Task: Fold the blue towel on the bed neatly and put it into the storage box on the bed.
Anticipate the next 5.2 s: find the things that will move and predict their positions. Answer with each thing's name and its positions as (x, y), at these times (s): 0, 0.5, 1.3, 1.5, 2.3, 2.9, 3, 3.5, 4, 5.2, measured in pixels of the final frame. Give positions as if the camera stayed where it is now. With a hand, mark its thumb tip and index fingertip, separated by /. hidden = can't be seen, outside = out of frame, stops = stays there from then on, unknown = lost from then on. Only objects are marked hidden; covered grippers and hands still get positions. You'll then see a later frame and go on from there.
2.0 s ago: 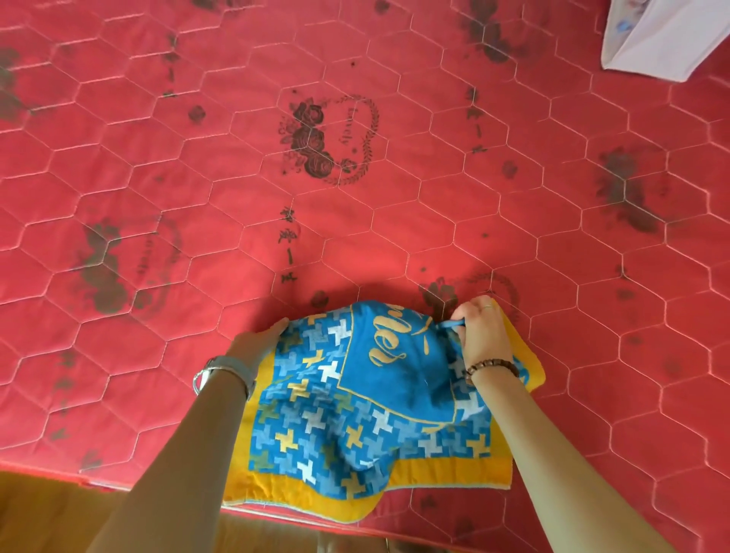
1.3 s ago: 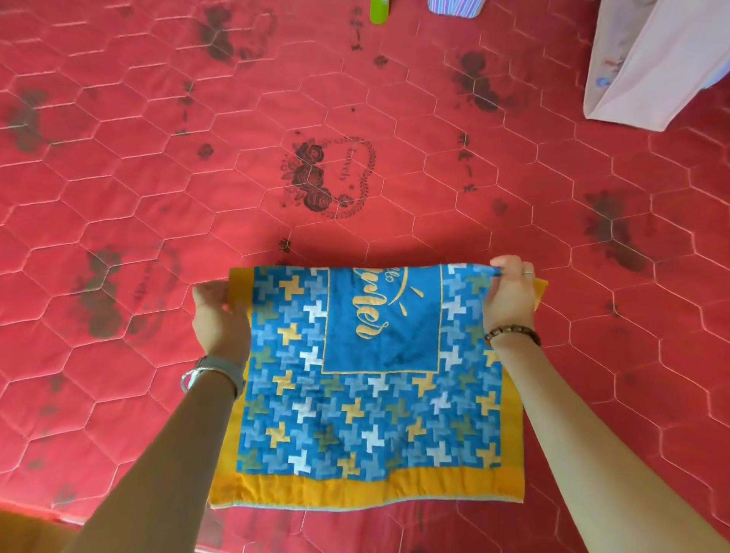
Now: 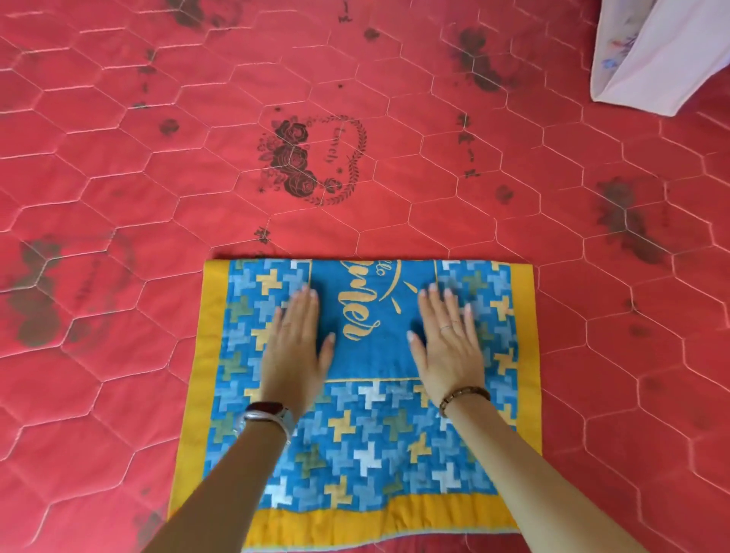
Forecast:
blue patterned towel with yellow border: (363, 393) (359, 398) (356, 407) (356, 407) (361, 400) (367, 394) (365, 396) (364, 398) (362, 401) (365, 396)
left hand: (325, 333)/(308, 295) (361, 400)/(347, 358) (457, 466)/(445, 411) (445, 464)/(437, 411) (392, 467)/(374, 417) (314, 464)/(302, 418) (281, 474)/(263, 428) (202, 487)/(169, 460) (183, 490)/(165, 468) (310, 330)/(287, 299)
right hand: (415, 329)/(428, 293) (424, 381)/(429, 347) (542, 509)/(546, 519) (547, 521)/(551, 522) (495, 482)/(515, 440) (352, 465)/(364, 419) (354, 467)/(366, 419) (354, 464)/(368, 418) (351, 458)/(366, 412) (428, 323)/(442, 288)

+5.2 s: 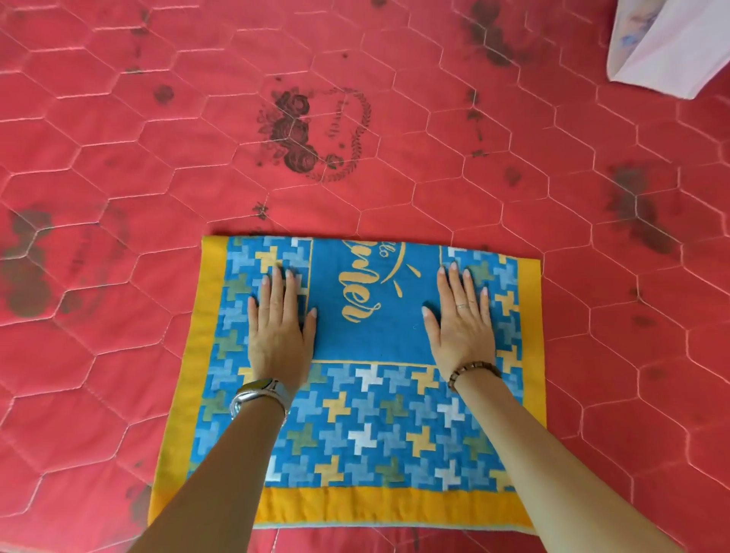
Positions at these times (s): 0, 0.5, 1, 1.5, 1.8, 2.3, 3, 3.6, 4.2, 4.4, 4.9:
blue patterned towel with yellow border: (363, 376) (381, 364) (342, 370) (357, 385) (411, 415) (455, 400) (459, 385) (463, 383) (449, 390) (453, 392) (445, 386)
left hand: (308, 309)/(286, 277) (202, 436)/(162, 424) (196, 445)/(183, 415) (219, 450)/(217, 423) (345, 476)/(355, 438) (518, 495)/(533, 463) (556, 470)/(562, 434) (406, 417)/(376, 413) (357, 427)/(356, 394) (402, 368)/(413, 330) (427, 308)/(409, 267)
right hand: (429, 305)/(444, 270) (235, 306)/(228, 297) (172, 366)/(195, 318) (231, 348)/(207, 300) (375, 349)/(353, 290) (545, 406)/(537, 347) (561, 372)/(545, 318) (541, 413)/(549, 401) (532, 431)/(548, 411) (515, 381)/(523, 342) (456, 304)/(467, 266)

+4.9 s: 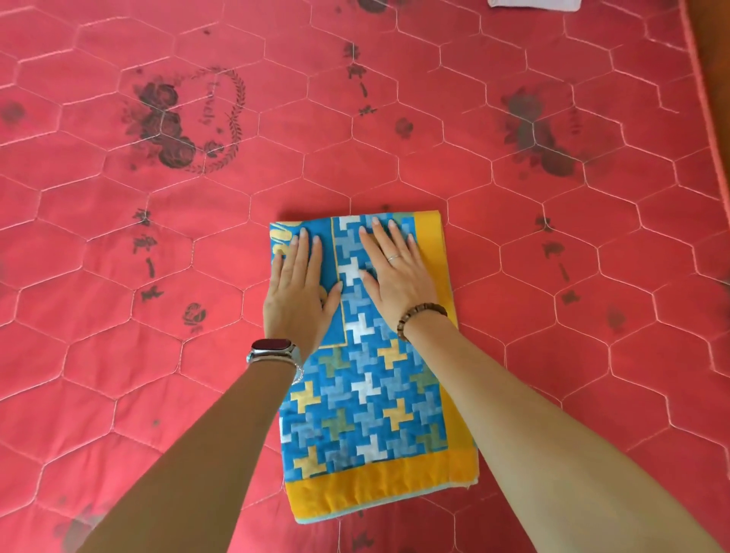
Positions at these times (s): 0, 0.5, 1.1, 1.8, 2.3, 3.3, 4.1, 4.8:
blue patterned towel with yellow border: (367, 353) (365, 355) (363, 353) (364, 357) (352, 363) (356, 356) (366, 299) (367, 297)
left hand: (335, 279)/(310, 242) (306, 260)/(276, 225) (342, 366)/(322, 321) (317, 481)/(320, 429) (279, 499)/(314, 452) (253, 412)/(252, 405) (279, 249)/(274, 268) (348, 286)/(357, 252)
right hand: (364, 270)/(369, 229) (380, 261)/(397, 219) (394, 350)/(409, 304) (447, 444)/(449, 402) (417, 479)/(427, 451) (453, 433)/(442, 419) (451, 279)/(451, 293) (397, 288)/(399, 248)

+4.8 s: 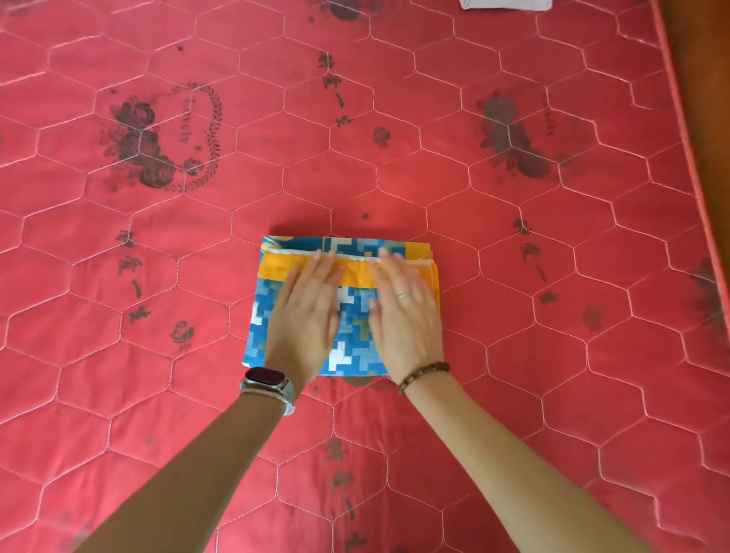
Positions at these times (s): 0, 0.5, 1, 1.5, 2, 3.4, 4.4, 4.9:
blue patterned towel with yellow border: (348, 308) (345, 309) (343, 310) (341, 309) (340, 314) (386, 313) stops
left hand: (329, 298)/(337, 265) (313, 294)/(288, 257) (292, 299)/(263, 266) (276, 314)/(248, 289) (301, 321)/(285, 269) (403, 326)/(372, 265) (405, 367)/(364, 287) (393, 363)/(332, 323)
right hand: (377, 298)/(377, 259) (372, 299)/(389, 256) (355, 322)/(371, 275) (316, 319)/(325, 281) (275, 271)/(281, 281) (420, 305)/(437, 261) (402, 324)/(415, 280) (395, 276)/(404, 234)

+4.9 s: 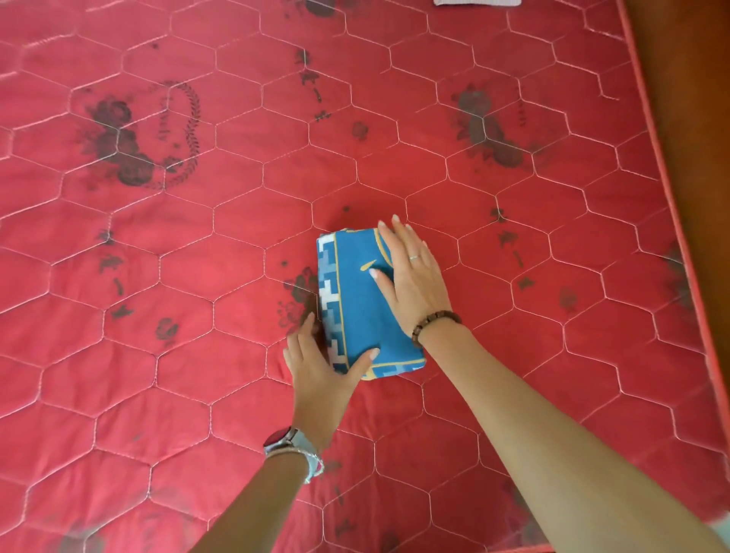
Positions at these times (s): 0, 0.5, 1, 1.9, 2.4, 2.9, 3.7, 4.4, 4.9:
blue patterned towel with yellow border: (367, 303) (343, 313) (331, 307) (84, 404) hidden hidden hidden hidden hidden
left hand: (377, 350)/(315, 313) (318, 343)/(288, 334) (277, 293)/(284, 320) outside unknown
right hand: (376, 265)/(384, 223) (382, 284)/(401, 281) (370, 262)/(388, 265) (202, 236)/(271, 310) unknown

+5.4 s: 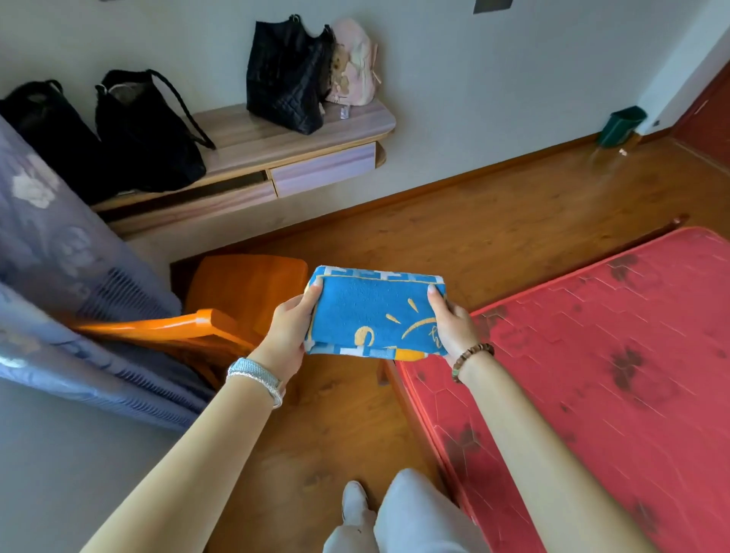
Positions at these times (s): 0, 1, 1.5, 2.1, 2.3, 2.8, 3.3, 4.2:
blue patterned towel with yellow border: (376, 314) (409, 155) (452, 109) (520, 103) (555, 102) (612, 92) (663, 77) outside
left hand: (321, 281)/(331, 298) (378, 120)/(387, 136) (433, 78)/(438, 89) (511, 71)/(512, 84) (545, 70)/(547, 83) (602, 62)/(603, 74) (658, 52)/(656, 65) outside
right hand: (427, 286)/(417, 311) (448, 146)/(440, 159) (484, 110)/(478, 117) (553, 104)/(545, 118) (587, 101)/(578, 118) (645, 95)/(636, 105) (693, 82)/(687, 86) outside

